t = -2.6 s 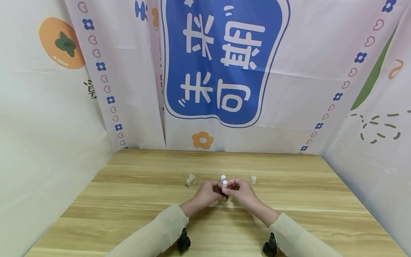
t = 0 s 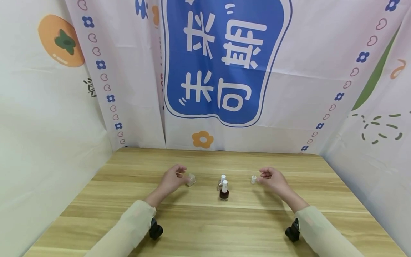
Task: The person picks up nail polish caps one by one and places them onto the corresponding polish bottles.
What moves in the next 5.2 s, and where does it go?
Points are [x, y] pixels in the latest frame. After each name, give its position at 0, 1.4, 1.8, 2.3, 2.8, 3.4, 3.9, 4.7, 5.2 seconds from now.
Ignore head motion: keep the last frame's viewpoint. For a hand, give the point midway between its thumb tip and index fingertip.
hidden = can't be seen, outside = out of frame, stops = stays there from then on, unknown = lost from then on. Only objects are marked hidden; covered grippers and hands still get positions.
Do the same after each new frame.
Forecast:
clear beige nail polish bottle: [191, 180] [191, 179] [191, 179] [191, 176] [192, 175] [196, 177] [203, 180] [214, 191] [217, 194]
white nail polish cap: [254, 179] [254, 179] [254, 179] [255, 178] [256, 175] [254, 174] [250, 175] [236, 186] [236, 189]
left hand: [183, 174] [187, 180] [186, 180] [186, 177] [188, 175] [191, 177] [200, 182] [211, 193] [213, 195]
right hand: [253, 176] [247, 179] [247, 180] [249, 180] [249, 177] [247, 176] [243, 179] [227, 189] [227, 192]

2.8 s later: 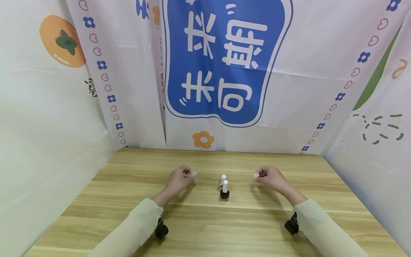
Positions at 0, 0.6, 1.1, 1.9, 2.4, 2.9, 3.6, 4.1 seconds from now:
clear beige nail polish bottle: [193, 175] [196, 177] [204, 180] [215, 191] [218, 194] [218, 196] [220, 199] [221, 201]
white nail polish cap: [256, 176] [255, 174] [251, 175] [236, 187] [237, 190] [237, 191] [233, 192] [230, 193]
left hand: [188, 175] [191, 177] [201, 182] [211, 193] [214, 196] [214, 197] [216, 200] [218, 201]
right hand: [249, 177] [247, 177] [243, 179] [228, 189] [227, 192] [227, 195] [224, 194] [221, 195]

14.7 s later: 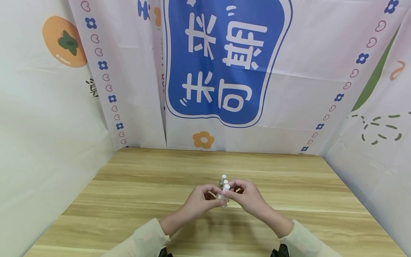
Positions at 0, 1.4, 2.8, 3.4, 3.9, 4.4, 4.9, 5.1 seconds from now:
clear beige nail polish bottle: [223, 200] [222, 200] [219, 199] [214, 196] [208, 196] [206, 200] [205, 204] [204, 205]
white nail polish cap: [226, 188] [224, 191] [222, 188] [217, 187] [210, 186] [207, 191] [206, 195] [206, 195]
left hand: [219, 198] [217, 199] [215, 196] [210, 194] [205, 192] [202, 197] [200, 200] [199, 201]
right hand: [217, 191] [215, 192] [214, 191] [209, 189] [203, 188] [200, 193] [199, 197] [199, 197]

